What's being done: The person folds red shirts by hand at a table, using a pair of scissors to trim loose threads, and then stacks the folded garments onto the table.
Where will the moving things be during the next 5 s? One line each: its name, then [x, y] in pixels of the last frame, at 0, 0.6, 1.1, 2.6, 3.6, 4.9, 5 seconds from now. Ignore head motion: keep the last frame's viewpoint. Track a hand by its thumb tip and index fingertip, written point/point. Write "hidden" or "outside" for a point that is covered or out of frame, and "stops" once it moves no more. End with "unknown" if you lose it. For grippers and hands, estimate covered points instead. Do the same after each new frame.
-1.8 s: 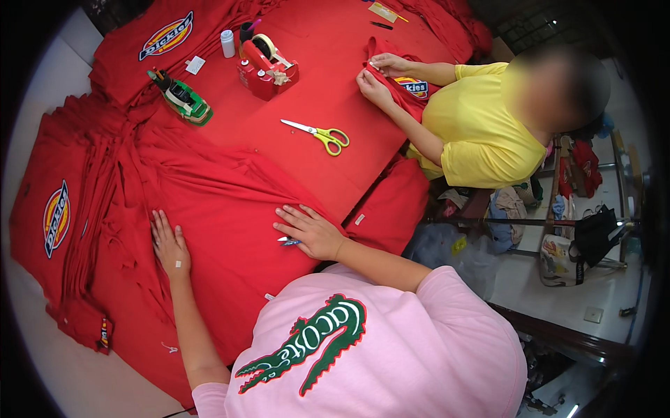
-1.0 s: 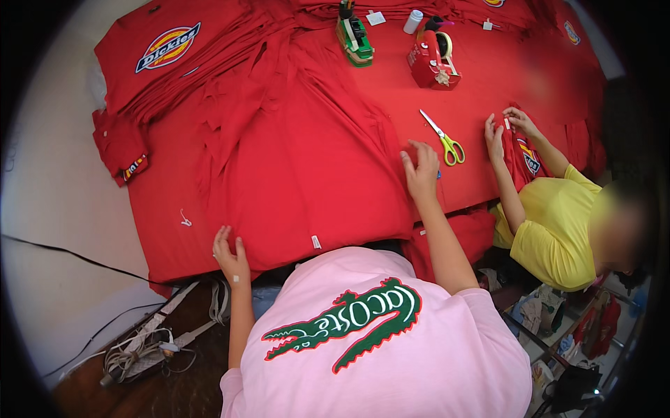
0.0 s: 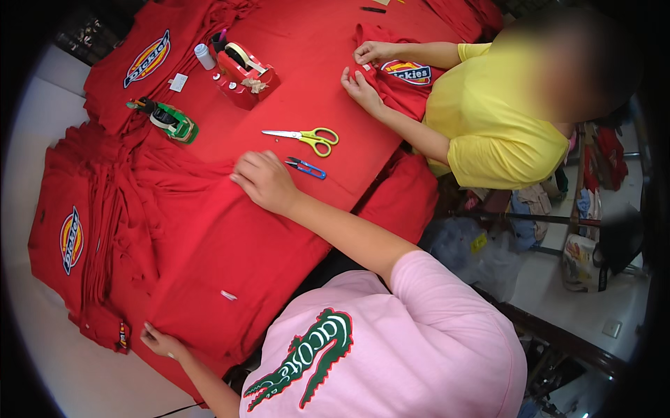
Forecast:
red Dickies tank top: [215, 240] [216, 239] [203, 252] [231, 364] [337, 361] [192, 414] [181, 411]
left hand: [146, 326]/[148, 327] [242, 300]/[224, 287] [242, 292]/[231, 288] [229, 350]/[188, 328] outside unknown
right hand: [235, 181]/[240, 176] [261, 266]/[260, 261] [268, 259]/[264, 254] outside [235, 293]/[220, 296] unknown

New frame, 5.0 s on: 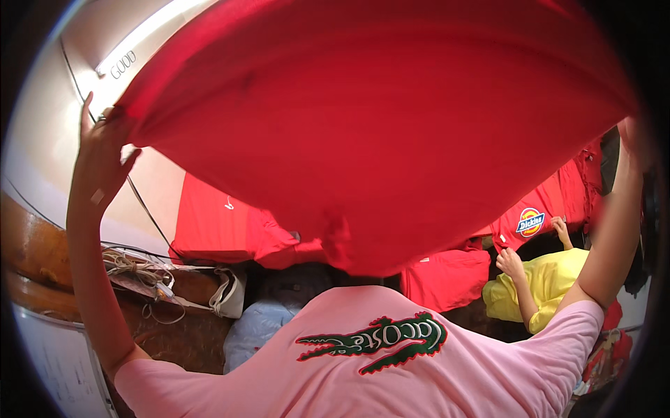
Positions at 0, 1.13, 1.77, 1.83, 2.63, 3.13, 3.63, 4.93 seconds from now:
red Dickies tank top: [377, 125] [328, 184] [326, 186] [326, 188] [331, 178] [247, 164] [341, 196] [343, 186]
left hand: [135, 152]/[137, 126] [271, 278]/[266, 263] [309, 214]/[298, 191] [296, 211]/[282, 192] [291, 205]/[291, 197] [241, 137]/[228, 124] [293, 186]/[285, 168] [346, 175]/[347, 168]
right hand: [564, 86]/[550, 69] [427, 253]/[424, 248] [354, 204]/[361, 179] [367, 198]/[376, 175] [292, 183]/[299, 173] [311, 211]/[282, 176] [411, 218]/[417, 209] [398, 214]/[397, 198]

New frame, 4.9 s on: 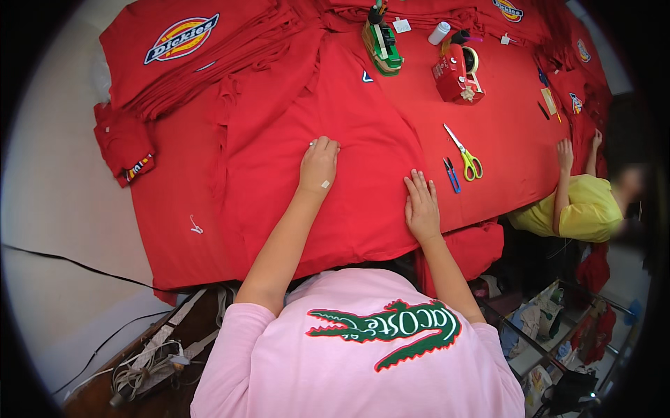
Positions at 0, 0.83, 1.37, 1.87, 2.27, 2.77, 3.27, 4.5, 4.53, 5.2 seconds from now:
red Dickies tank top: [335, 167] [328, 182] [351, 188] [354, 93] [361, 143] [293, 16] [321, 171] [327, 205] [326, 204] [328, 188]
left hand: [337, 152]/[336, 142] [322, 304]/[319, 291] [320, 213]/[332, 192] unknown
right hand: [411, 197]/[409, 177] [427, 238]/[426, 228] [458, 215]/[455, 204] [638, 203]/[641, 175] unknown

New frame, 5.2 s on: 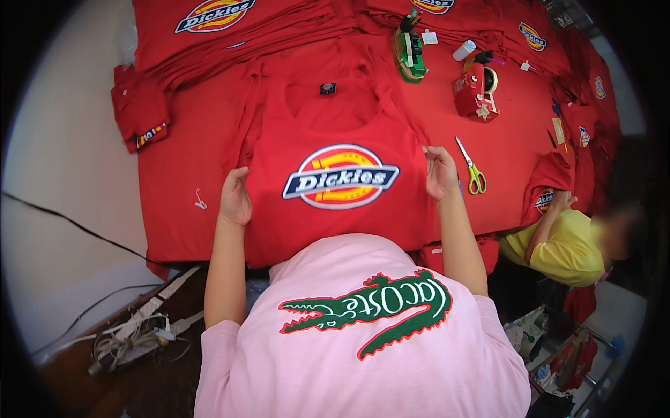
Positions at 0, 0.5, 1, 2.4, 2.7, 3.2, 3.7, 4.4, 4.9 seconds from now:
red Dickies tank top: [337, 183] [330, 163] [330, 174] [393, 354] [395, 384] [379, 399] [334, 289] [323, 149] [327, 158]
left hand: [248, 165]/[264, 156] [229, 52]/[259, 35] [233, 100]/[255, 100] unknown
right hand: [424, 146]/[410, 140] [400, 54]/[389, 53] [413, 102]/[402, 103] unknown

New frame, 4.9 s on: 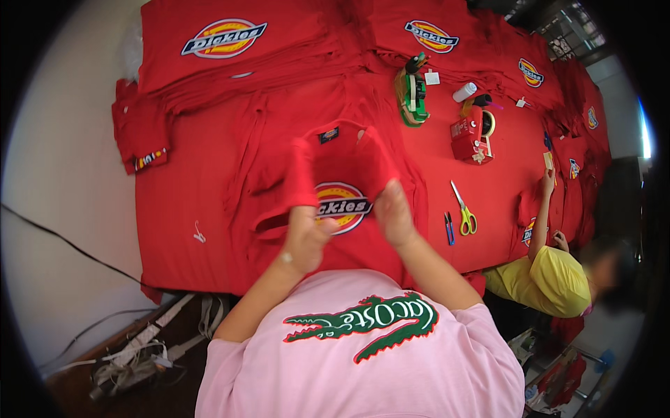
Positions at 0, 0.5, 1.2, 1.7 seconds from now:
red Dickies tank top: [335, 209] [318, 235] [322, 235] [324, 228]
left hand: [325, 216]/[315, 178] [376, 285]/[358, 209] [373, 291]/[366, 229] [94, 157]/[209, 81]

